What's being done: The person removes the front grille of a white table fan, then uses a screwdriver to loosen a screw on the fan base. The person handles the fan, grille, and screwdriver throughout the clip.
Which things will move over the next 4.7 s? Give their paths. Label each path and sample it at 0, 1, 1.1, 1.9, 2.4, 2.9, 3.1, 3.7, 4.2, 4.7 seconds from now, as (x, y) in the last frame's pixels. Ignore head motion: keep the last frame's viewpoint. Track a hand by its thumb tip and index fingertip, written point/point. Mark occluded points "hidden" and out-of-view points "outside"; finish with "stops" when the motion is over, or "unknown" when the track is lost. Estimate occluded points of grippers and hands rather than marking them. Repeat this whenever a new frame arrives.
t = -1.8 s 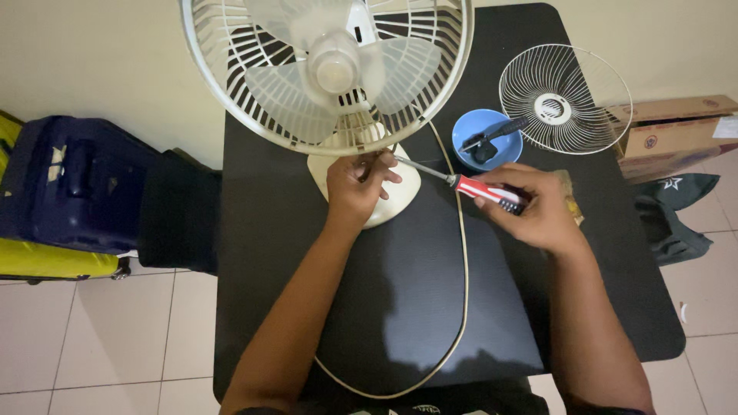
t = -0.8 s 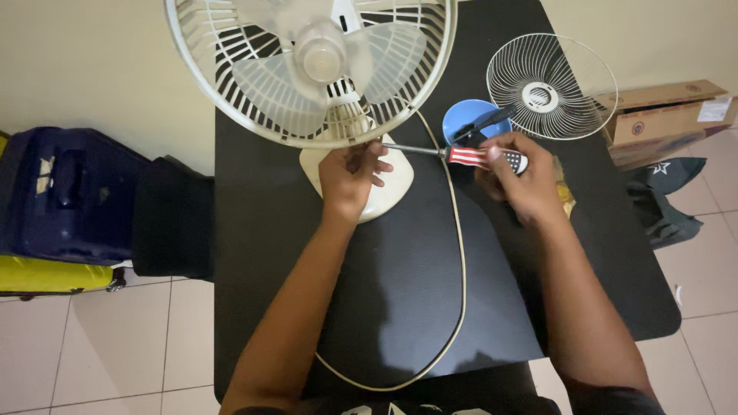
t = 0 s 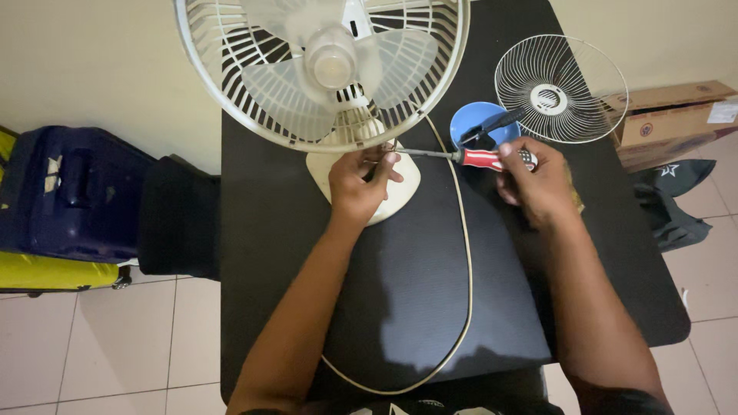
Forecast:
screwdriver with stars-and-stripes handle: (469, 158) (468, 157) (467, 158) (470, 155) (465, 159) (454, 165) (453, 165) (450, 167) (447, 171) (454, 168)
two-pin plug on a white cord: (375, 164) (378, 162) (377, 163) (378, 164) (371, 166) (362, 163) (361, 163) (359, 163) (358, 163) (364, 165)
left hand: (392, 156)/(389, 149) (391, 157)/(387, 145) (391, 156)/(387, 146) (393, 155)/(382, 144) (388, 152)/(381, 148) (379, 150)/(373, 142) (378, 150)/(370, 138) (374, 148)/(364, 141) (374, 152)/(364, 146) (380, 150)/(376, 148)
right hand: (502, 147)/(501, 160) (495, 158)/(500, 151) (494, 158)/(498, 152) (499, 153)/(500, 153) (502, 148)/(501, 159) (479, 165)/(492, 164) (478, 168)/(482, 166) (469, 175)/(468, 167) (470, 171)/(466, 176) (488, 160)/(476, 175)

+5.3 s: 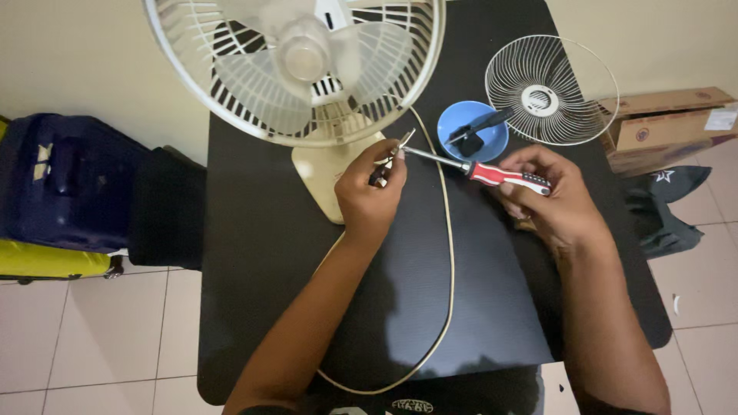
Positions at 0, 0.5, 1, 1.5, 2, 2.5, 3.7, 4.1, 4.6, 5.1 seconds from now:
screwdriver with stars-and-stripes handle: (480, 172) (471, 177) (458, 186) (451, 193) (446, 195) (466, 188) (490, 178) stops
left hand: (400, 153)/(393, 142) (403, 151)/(400, 141) (394, 151)/(387, 140) (389, 150)/(383, 141) (393, 155)/(391, 143) (400, 158)/(398, 143) (407, 165)/(416, 159) (411, 172)/(418, 167) stops
right hand: (502, 187)/(505, 171) (485, 192)/(487, 189) (473, 206)/(477, 193) (471, 209)/(465, 212) (459, 212)/(451, 214) (474, 208)/(477, 186) (505, 199)/(510, 173) stops

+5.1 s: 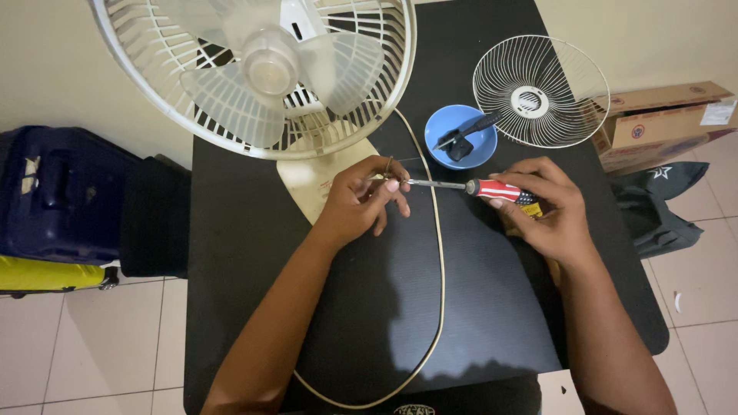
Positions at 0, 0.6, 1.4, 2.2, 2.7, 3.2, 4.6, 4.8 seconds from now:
screwdriver with stars-and-stripes handle: (476, 188) (476, 189) (476, 194) (478, 193) (478, 189) (480, 194) (497, 177) (485, 180)
two-pin plug on a white cord: (384, 176) (383, 175) (382, 177) (381, 180) (380, 182) (378, 190) (383, 174) (379, 171)
left hand: (396, 183)/(404, 179) (395, 181)/(403, 177) (392, 179)/(400, 179) (392, 182)/(399, 180) (391, 184)/(398, 181) (396, 199)/(400, 194) (397, 173)/(395, 161) (390, 167)/(387, 160)
right hand: (491, 204)/(494, 177) (490, 206)/(492, 177) (492, 212)/(493, 184) (496, 214)/(501, 187) (506, 203)/(514, 181) (516, 180)/(505, 185) (538, 174)/(534, 171) (523, 179)/(523, 174)

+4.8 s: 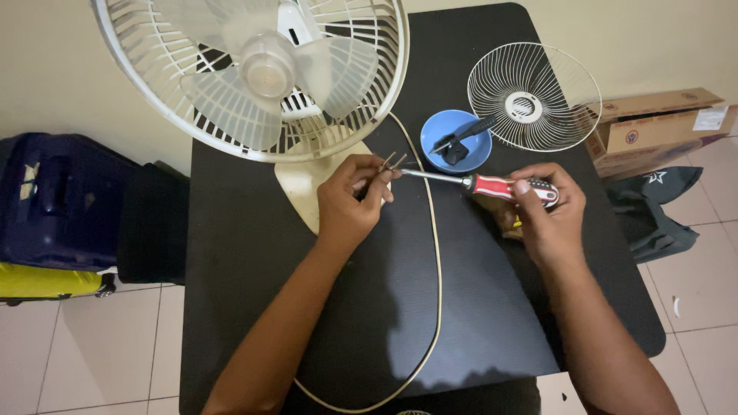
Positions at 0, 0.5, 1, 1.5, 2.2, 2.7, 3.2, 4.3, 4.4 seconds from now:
screwdriver with stars-and-stripes handle: (481, 184) (470, 184) (467, 185) (455, 188) (443, 192) (441, 193) (436, 196) stops
two-pin plug on a white cord: (377, 175) (373, 172) (373, 173) (366, 171) (360, 165) (359, 165) (357, 162) stops
left hand: (387, 172)/(384, 164) (384, 167)/(380, 160) (386, 169)/(383, 162) (380, 166)/(377, 164) (371, 163)/(368, 157) (370, 162)/(367, 152) (365, 158)/(364, 147) stops
right hand: (518, 183)/(518, 178) (506, 184)/(508, 180) (503, 185)/(502, 182) (490, 187)/(483, 191) (465, 206)/(460, 195) (455, 220)/(459, 196) (459, 216)/(454, 205) (468, 200)/(447, 209) (456, 210)/(451, 204)

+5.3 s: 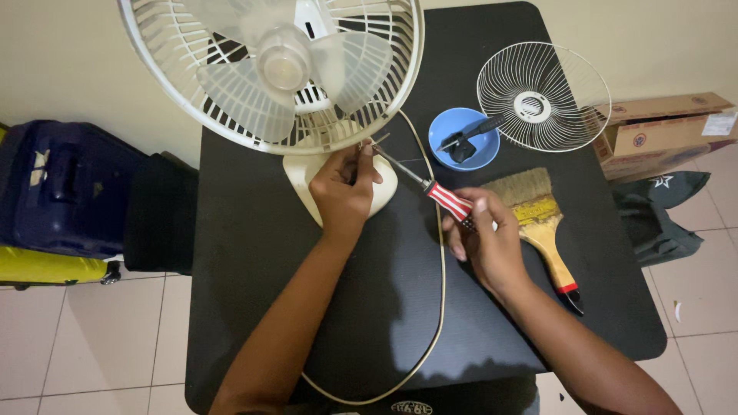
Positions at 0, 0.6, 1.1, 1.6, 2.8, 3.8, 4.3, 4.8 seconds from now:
right hand: (478, 202)/(458, 197) (469, 201)/(448, 206) (473, 199)/(449, 206) (481, 196)/(458, 198) (464, 207)/(462, 199) (466, 207)/(456, 208) (468, 200)/(455, 206) (475, 194)/(456, 215)

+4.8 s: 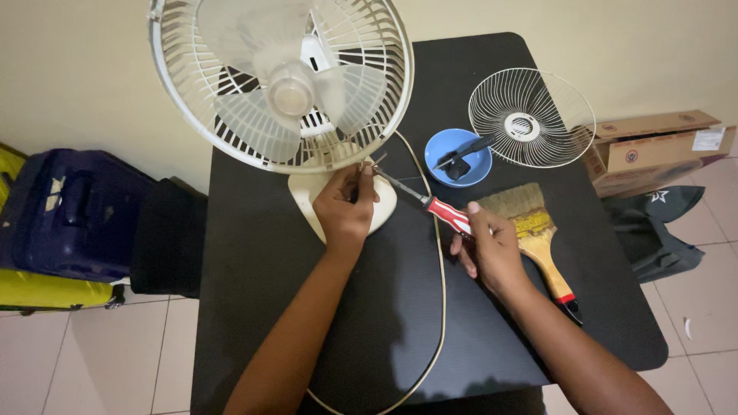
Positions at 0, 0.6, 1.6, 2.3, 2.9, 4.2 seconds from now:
right hand: (472, 207)/(455, 227) (468, 210)/(456, 217) (476, 204)/(454, 219) (450, 222)/(453, 208) (440, 232)/(444, 216) (436, 238)/(447, 223)

